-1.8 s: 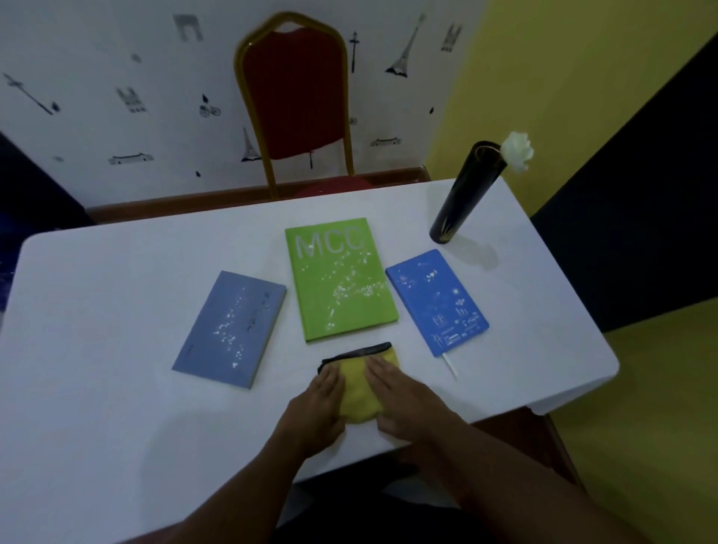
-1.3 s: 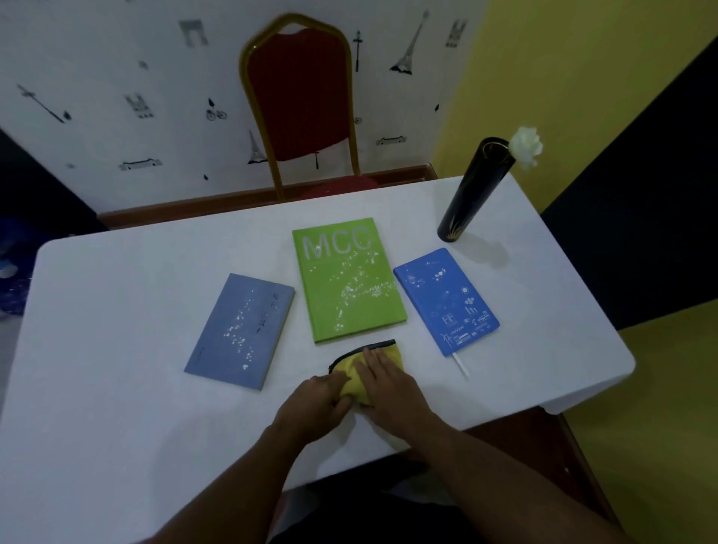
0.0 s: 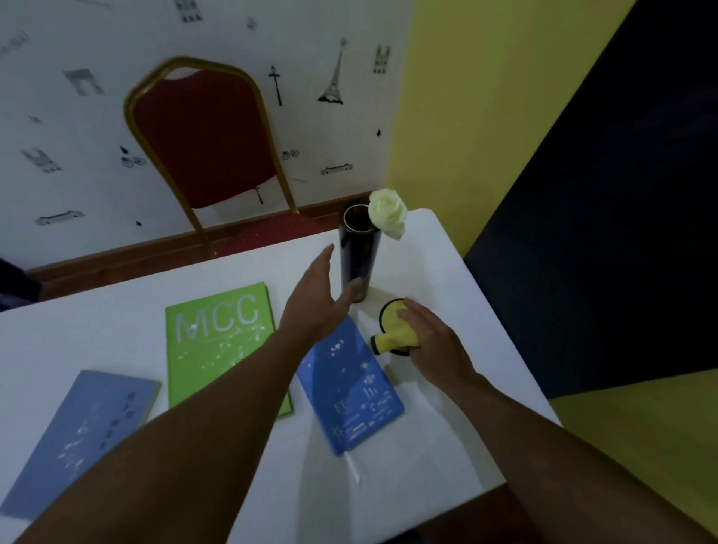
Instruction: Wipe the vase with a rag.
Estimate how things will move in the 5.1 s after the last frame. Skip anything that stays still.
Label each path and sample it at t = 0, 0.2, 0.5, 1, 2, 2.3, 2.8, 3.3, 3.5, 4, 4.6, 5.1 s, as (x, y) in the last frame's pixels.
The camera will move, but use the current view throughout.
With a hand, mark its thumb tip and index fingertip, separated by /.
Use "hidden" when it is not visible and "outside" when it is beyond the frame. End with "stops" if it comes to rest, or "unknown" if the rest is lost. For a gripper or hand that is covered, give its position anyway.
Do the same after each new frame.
yellow rag with dark trim: (395, 328) (393, 327) (397, 311) (343, 313) (375, 276) (367, 311) (370, 311) (368, 305) (377, 289) (368, 310) (373, 291) (369, 329)
tall black vase with white rose: (359, 254) (358, 251) (355, 250) (324, 247) (352, 276) (355, 257) (367, 252) (353, 260) (353, 276) (360, 265) (366, 270) (358, 269)
left hand: (358, 277)/(329, 244) (377, 259)/(341, 226) (372, 246)/(347, 220) (331, 223)/(313, 213) (354, 232)/(350, 216) (354, 220)/(349, 205) (375, 195)/(359, 189) (352, 200)/(349, 192) (359, 215)/(355, 206) (357, 204)/(354, 195) (378, 214)/(355, 208) (365, 218)/(358, 204)
right hand: (407, 345)/(402, 314) (403, 348)/(400, 318) (417, 328)/(405, 292) (360, 329)/(356, 286) (376, 300)/(380, 251) (360, 333)/(387, 282) (361, 326)/(391, 277) (368, 322)/(384, 275) (371, 298)/(379, 258) (355, 331)/(392, 277) (370, 315)/(395, 258) (365, 341)/(386, 291)

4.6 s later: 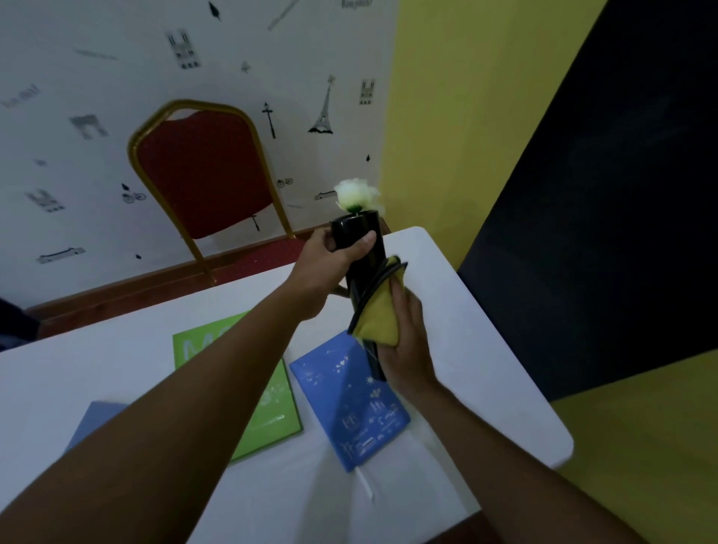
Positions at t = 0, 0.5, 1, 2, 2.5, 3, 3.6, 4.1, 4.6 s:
yellow rag with dark trim: (376, 305) (374, 342) (382, 302) (385, 256) (378, 317) (403, 247) (387, 320) (403, 263) (423, 312)
tall black vase with white rose: (367, 286) (362, 285) (368, 270) (375, 288) (370, 267) (385, 294) (373, 273) (386, 288) (420, 278)
left hand: (376, 234)/(353, 230) (365, 238)/(356, 226) (365, 223)/(363, 218) (370, 220)/(373, 221) (377, 205)/(371, 210) (374, 225)/(382, 224) (376, 216)/(370, 220) (372, 223)/(381, 224) (412, 242)/(404, 230)
right hand: (374, 328)/(394, 273) (370, 354)/(387, 305) (378, 318)/(398, 276) (385, 283)/(398, 231) (361, 337)/(400, 285) (397, 267)/(402, 224) (372, 336)/(408, 294) (399, 282)/(406, 242) (424, 334)/(438, 290)

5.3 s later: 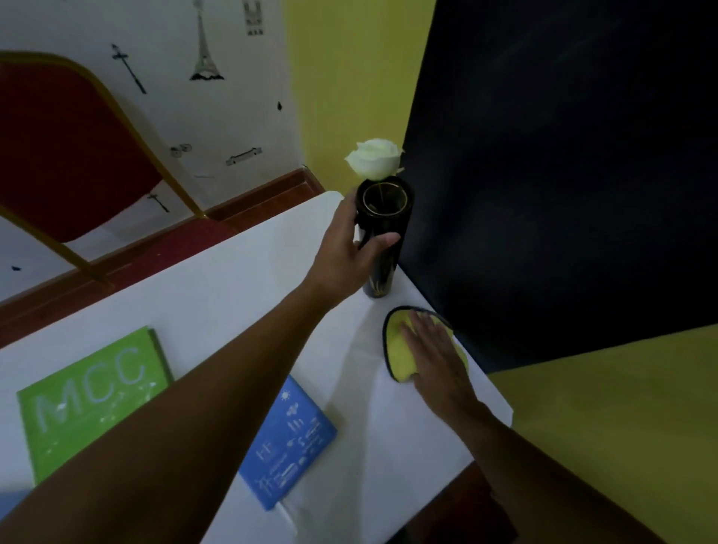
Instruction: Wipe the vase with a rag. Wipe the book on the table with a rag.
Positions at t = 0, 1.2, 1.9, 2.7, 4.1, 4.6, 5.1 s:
yellow rag with dark trim: (411, 342) (415, 349) (414, 345) (340, 381) (278, 406) (257, 425) (256, 420)
left hand: (393, 232)/(372, 185) (398, 288)/(366, 265) (371, 286)/(365, 250) (225, 474)/(228, 444) (268, 508)/(259, 484) (268, 506)/(260, 489) (268, 507)/(259, 491)
right hand: (417, 382)/(409, 328) (412, 373)/(401, 328) (405, 372)/(402, 324) (366, 426)/(344, 363) (288, 436)/(246, 404) (260, 460)/(222, 426) (252, 460)/(218, 418)

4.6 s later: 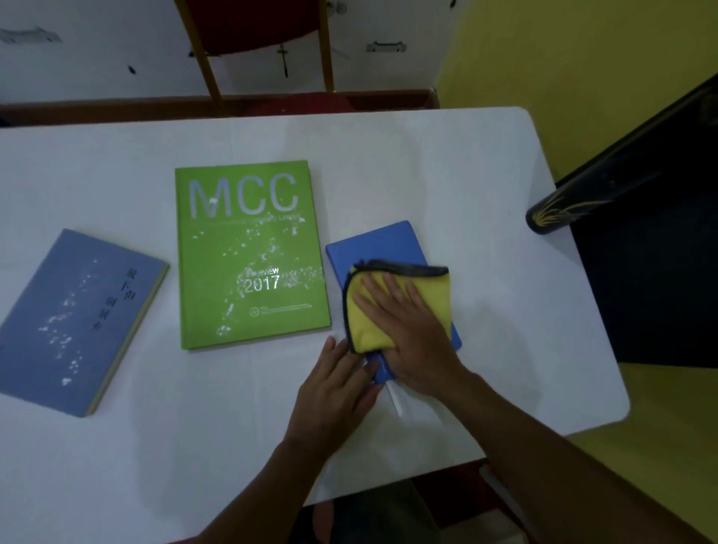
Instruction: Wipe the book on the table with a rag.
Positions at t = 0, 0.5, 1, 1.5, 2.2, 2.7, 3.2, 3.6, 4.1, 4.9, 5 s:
yellow rag with dark trim: (393, 303) (392, 297) (387, 291) (376, 256) (368, 248) (409, 249) (419, 237) (425, 325) (337, 252) (240, 290) (229, 298)
bright blue notebook: (387, 298) (387, 298) (387, 298) (387, 298) (383, 304) (402, 297) (398, 297) (400, 287) (413, 292) stops
left hand: (377, 379)/(369, 362) (375, 380)/(368, 363) (377, 380)/(370, 361) (375, 379)/(361, 340) (375, 378)/(361, 341) (380, 371)/(368, 331) (383, 368)/(368, 332) (381, 368)/(370, 332) (221, 364)/(232, 336) (195, 351)/(182, 314) (189, 351)/(180, 315)
right hand: (380, 336)/(362, 288) (370, 333)/(362, 278) (366, 327)/(353, 275) (359, 293)/(340, 244) (353, 283)/(329, 236) (403, 282)/(380, 233) (405, 270)/(396, 222) (424, 343)/(396, 309) (354, 290)/(356, 233) (232, 327)/(209, 273) (197, 338)/(195, 285)

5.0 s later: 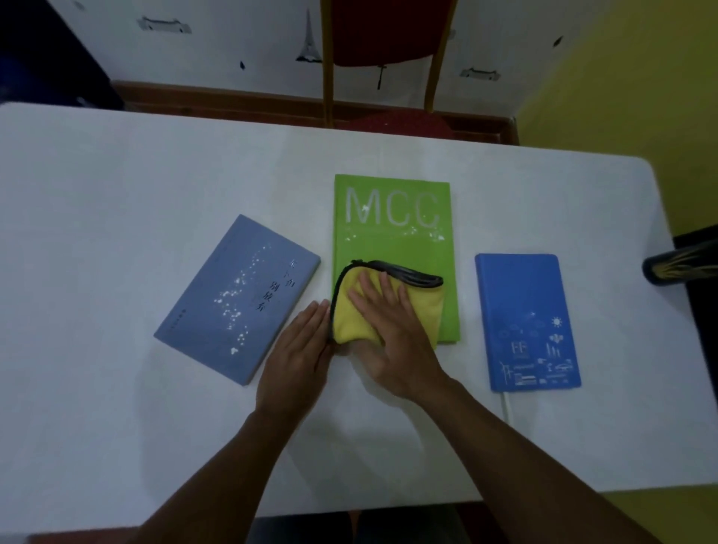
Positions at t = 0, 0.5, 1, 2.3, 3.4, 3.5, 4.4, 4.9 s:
yellow rag with dark trim: (386, 301) (419, 255) (423, 266) (423, 273) (399, 234) (384, 264) (439, 280) (426, 292)
left hand: (333, 341)/(327, 307) (337, 344)/(328, 310) (352, 339)/(337, 293) (349, 339)/(330, 298) stops
right hand: (355, 333)/(354, 284) (379, 266)/(388, 232) (423, 276)/(425, 249) (415, 287)/(405, 259) (388, 237)/(381, 211) (355, 270)/(344, 251) (416, 299)/(405, 281) (396, 314)/(384, 287)

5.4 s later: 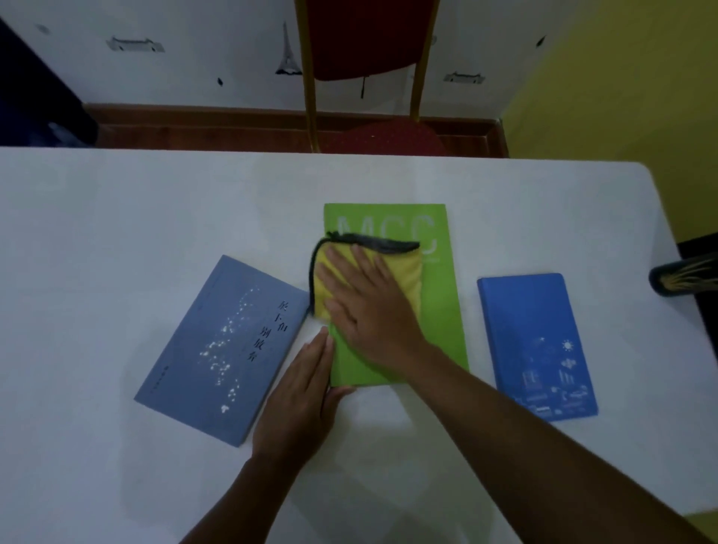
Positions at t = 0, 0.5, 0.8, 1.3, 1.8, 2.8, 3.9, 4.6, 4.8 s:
yellow rag with dark trim: (365, 275) (390, 227) (402, 324) (393, 310) (455, 324) (247, 321) (222, 375) (263, 336) (255, 285)
left hand: (348, 383)/(326, 338) (350, 383)/(327, 337) (348, 382)/(326, 338) (348, 382)/(327, 337) (353, 384)/(326, 332) (160, 409)/(144, 366) stops
right hand: (331, 298)/(322, 262) (351, 235)/(350, 202) (370, 351)/(357, 315) (353, 330)/(347, 296) (423, 342)/(414, 314) (203, 328)/(219, 289) (204, 408)/(174, 380) (241, 366)/(223, 333) (214, 303)/(216, 268)

